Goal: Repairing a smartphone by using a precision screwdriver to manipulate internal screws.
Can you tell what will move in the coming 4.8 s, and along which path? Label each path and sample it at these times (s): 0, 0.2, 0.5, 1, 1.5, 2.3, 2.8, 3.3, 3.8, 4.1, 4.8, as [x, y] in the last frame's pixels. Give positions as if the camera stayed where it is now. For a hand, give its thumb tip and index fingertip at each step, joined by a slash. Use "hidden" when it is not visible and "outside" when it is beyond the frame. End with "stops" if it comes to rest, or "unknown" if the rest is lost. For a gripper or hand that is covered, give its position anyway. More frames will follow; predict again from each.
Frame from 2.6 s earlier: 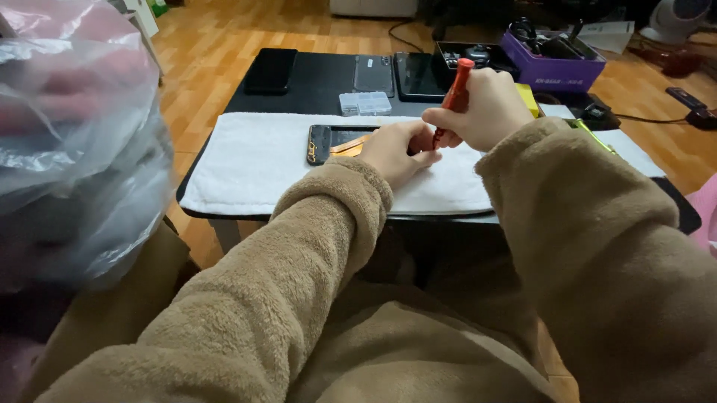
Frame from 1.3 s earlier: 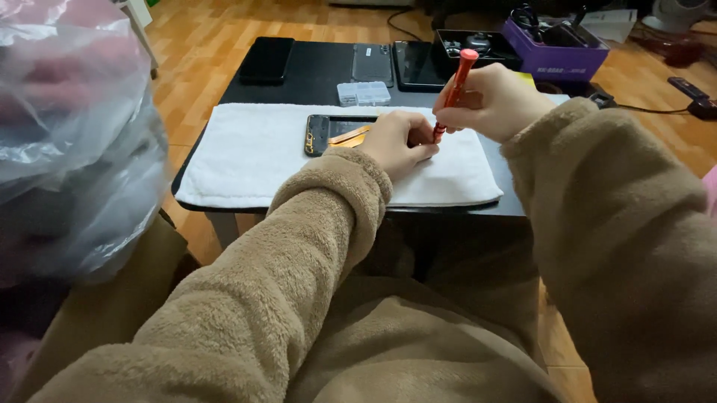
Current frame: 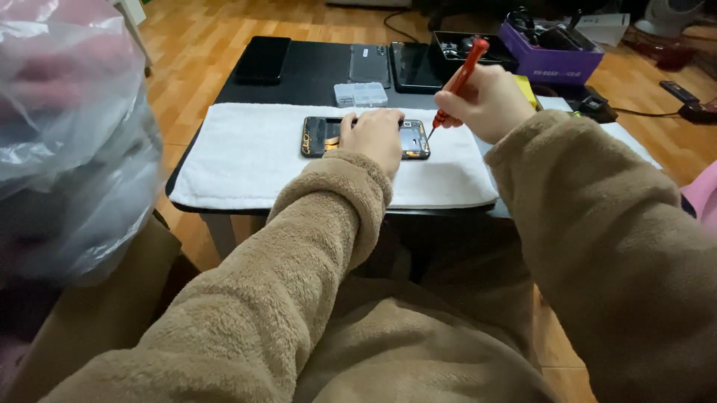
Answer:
red precision screwdriver: [455, 88] [455, 91] [451, 88] [446, 88] [442, 84] [452, 89] [445, 90] [445, 89] [448, 88] [473, 62] [452, 71]
right hand: [437, 97]/[442, 102] [436, 101]/[441, 106] [424, 97]/[448, 120] [419, 87]/[445, 111] [433, 90]/[430, 93] [422, 94]/[442, 110] [433, 100]/[435, 104] [427, 102]/[439, 105] [425, 94]/[439, 124] [448, 68]/[448, 81] [438, 74]/[436, 81]

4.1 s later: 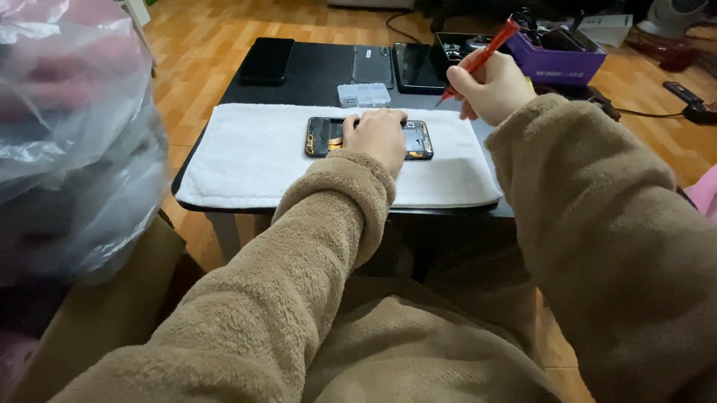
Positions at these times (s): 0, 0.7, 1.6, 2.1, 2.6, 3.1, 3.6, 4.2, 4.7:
red precision screwdriver: [476, 63] [455, 72] [442, 73] [422, 71] [431, 56] [341, 72] [327, 73] stops
left hand: [397, 127]/[408, 120] [397, 126]/[408, 121] [391, 131]/[407, 122] [288, 106]/[305, 96] [299, 123]/[313, 124] [292, 130]/[318, 127] [295, 137]/[319, 126] [296, 134]/[319, 129] [303, 126]/[316, 127]
right hand: [451, 69]/[451, 82] [442, 75]/[439, 82] [429, 83]/[438, 97] [423, 67]/[427, 81] [414, 64]/[418, 84] [327, 81]/[326, 92] [317, 86]/[317, 97] [314, 87]/[315, 95] [308, 83]/[317, 97]

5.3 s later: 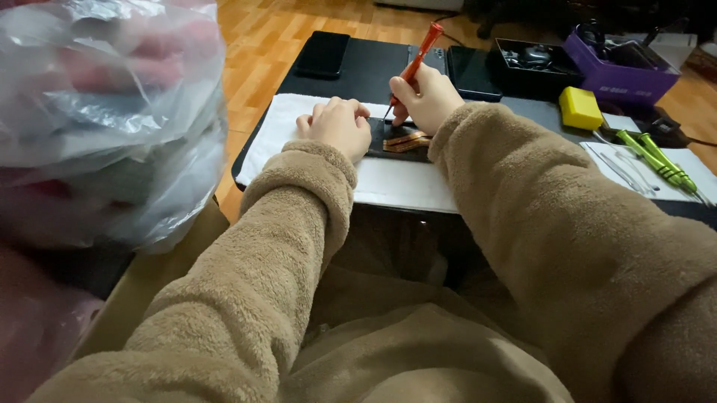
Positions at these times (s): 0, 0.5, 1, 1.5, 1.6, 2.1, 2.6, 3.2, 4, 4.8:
red precision screwdriver: [410, 72] [397, 68] [400, 70] [391, 69] [391, 69] [515, 89] [535, 108] [528, 108] stops
left hand: [358, 118]/[371, 119] [359, 118]/[372, 120] [359, 118]/[371, 121] [360, 120]/[372, 120] [360, 120]/[371, 121] [354, 124]/[369, 116] [410, 118]/[415, 109] [412, 115]/[415, 112] [405, 111]/[408, 110] [407, 113]/[411, 104]
right hand: [393, 80]/[395, 93] [383, 81]/[387, 91] [387, 81]/[390, 93] [377, 83]/[386, 93] [376, 80]/[386, 95] [492, 74]/[481, 99] [515, 91]/[505, 115] [505, 92]/[496, 115] stops

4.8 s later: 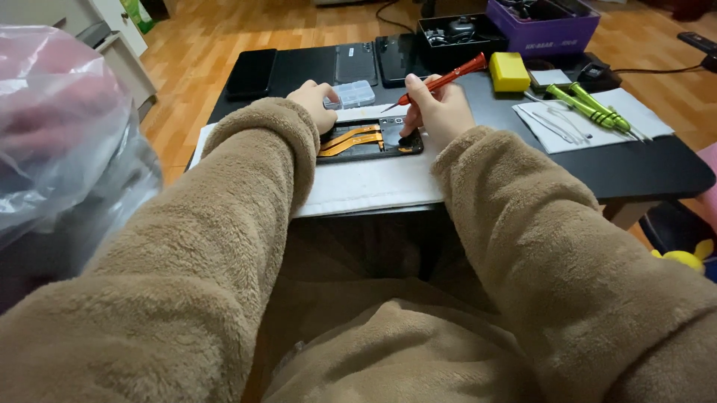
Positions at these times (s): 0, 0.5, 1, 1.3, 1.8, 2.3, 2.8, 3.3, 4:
left hand: [332, 114]/[337, 104] [331, 113]/[339, 109] [328, 124]/[337, 109] [334, 136]/[329, 97] [331, 137]/[329, 92] [348, 90]/[348, 88] [376, 107]/[380, 108] [371, 109]/[376, 103] [377, 116]/[381, 111]

